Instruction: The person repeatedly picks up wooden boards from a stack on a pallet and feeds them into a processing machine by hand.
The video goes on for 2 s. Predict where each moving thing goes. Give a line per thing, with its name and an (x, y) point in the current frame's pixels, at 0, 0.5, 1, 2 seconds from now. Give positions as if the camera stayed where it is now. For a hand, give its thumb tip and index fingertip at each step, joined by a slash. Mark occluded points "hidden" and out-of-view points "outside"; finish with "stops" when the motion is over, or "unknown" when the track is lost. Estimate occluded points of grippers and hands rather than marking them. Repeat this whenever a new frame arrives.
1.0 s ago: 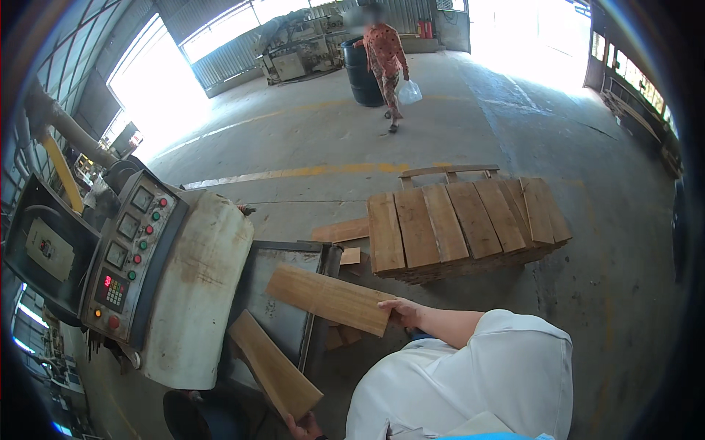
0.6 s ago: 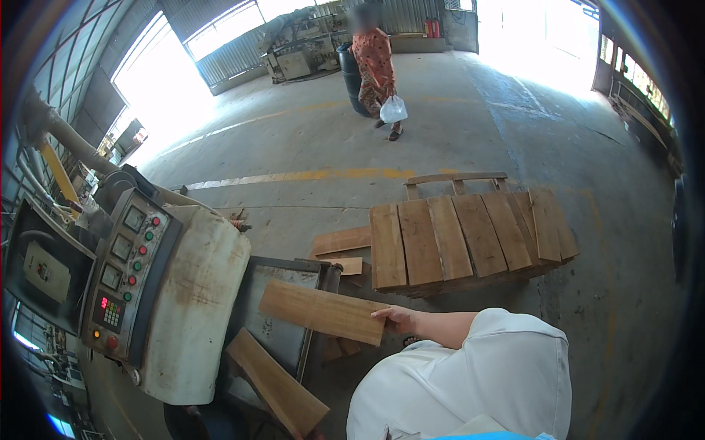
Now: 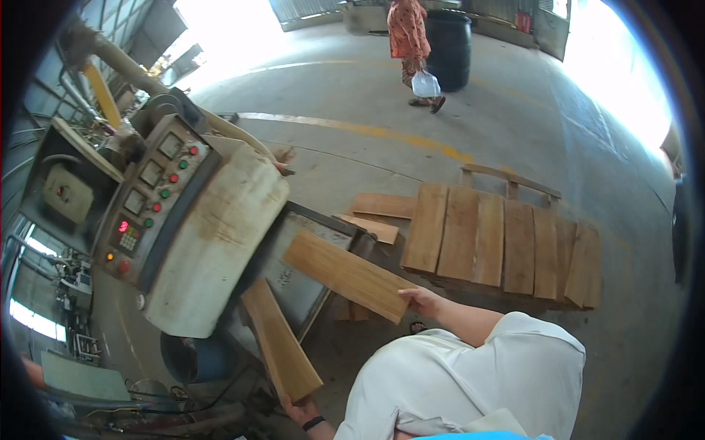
rectangular wooden board: (347, 275) (342, 271) (342, 267) (297, 278)
wooden board with an uneven edge: (280, 342) (265, 369) (263, 346) (269, 324)
left hand: (284, 396)/(282, 384) (270, 417)/(268, 411) (312, 388)/(292, 382) (322, 356)/(302, 340)
right hand: (399, 292)/(394, 288) (394, 283)/(391, 279) (398, 273)/(394, 272) (361, 305)/(339, 289)

